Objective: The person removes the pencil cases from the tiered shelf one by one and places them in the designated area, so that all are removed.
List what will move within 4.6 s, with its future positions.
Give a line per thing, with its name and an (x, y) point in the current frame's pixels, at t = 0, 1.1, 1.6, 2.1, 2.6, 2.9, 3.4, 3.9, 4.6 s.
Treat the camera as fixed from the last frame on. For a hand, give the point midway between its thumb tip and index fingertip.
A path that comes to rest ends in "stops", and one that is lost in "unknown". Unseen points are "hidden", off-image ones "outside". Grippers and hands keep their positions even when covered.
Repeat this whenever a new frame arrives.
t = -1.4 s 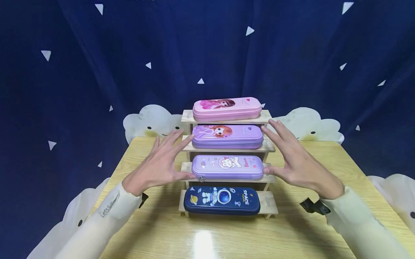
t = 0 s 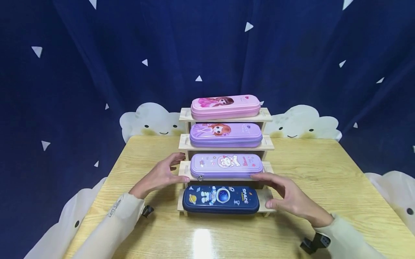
dark blue astronaut pencil case: (221, 199) (221, 199) (220, 199) (221, 200) (228, 183) (255, 153) (313, 124) (297, 152) (289, 167)
right hand: (260, 189) (245, 197) (242, 200) (243, 201) (256, 187) (282, 166) (327, 144) (313, 164) (298, 181)

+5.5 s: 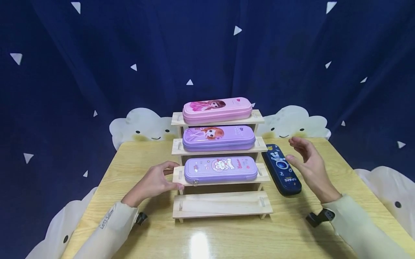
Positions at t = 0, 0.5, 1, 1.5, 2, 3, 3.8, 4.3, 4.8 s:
lavender bunny pencil case: (221, 169) (221, 169) (221, 169) (221, 169) (221, 169) (220, 172) (224, 175) (249, 139) (316, 108)
right hand: (290, 147) (261, 157) (255, 166) (251, 166) (246, 167) (239, 170) (245, 175) (274, 148) (331, 125)

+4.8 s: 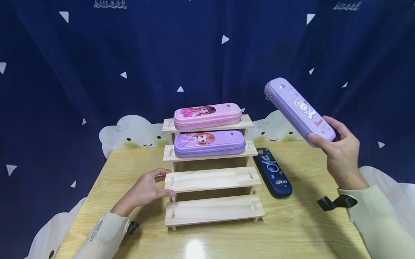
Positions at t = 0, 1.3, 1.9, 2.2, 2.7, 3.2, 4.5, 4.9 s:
lavender bunny pencil case: (300, 112) (292, 164) (288, 166) stops
right hand: (316, 128) (301, 171) (297, 175) (308, 159) (279, 136) (246, 130) (233, 136) (229, 141)

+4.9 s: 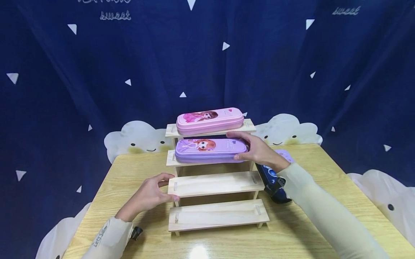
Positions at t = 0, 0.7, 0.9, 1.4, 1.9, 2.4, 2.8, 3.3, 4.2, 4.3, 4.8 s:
purple pencil case with red-haired girl: (211, 150) (210, 151) (211, 151) (216, 149) (235, 128) (282, 110) (311, 125) (319, 153) (310, 167) (310, 167) (307, 169)
right hand: (232, 146) (228, 149) (229, 149) (234, 148) (257, 132) (299, 121) (323, 135) (331, 159) (324, 170) (323, 171) (320, 174)

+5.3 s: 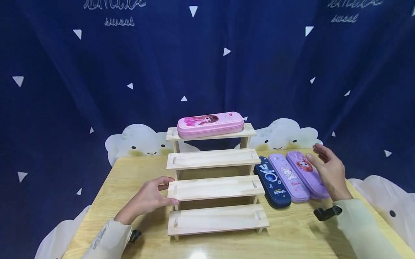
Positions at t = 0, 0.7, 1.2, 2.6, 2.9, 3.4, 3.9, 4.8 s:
pink princess pencil case: (211, 125) (211, 125) (211, 125) (210, 126) (214, 121) (237, 105) (291, 94) (334, 148)
right hand: (313, 149) (257, 109) (234, 111) (227, 123) (231, 120) (255, 109) (305, 103) (346, 156)

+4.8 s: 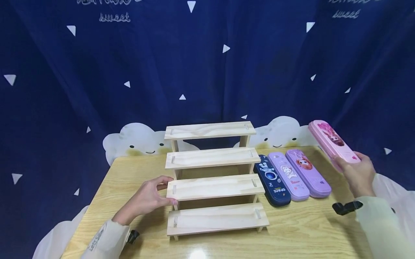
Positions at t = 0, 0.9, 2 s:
pink princess pencil case: (334, 146) (327, 166) hidden
right hand: (345, 154) (340, 174) unknown

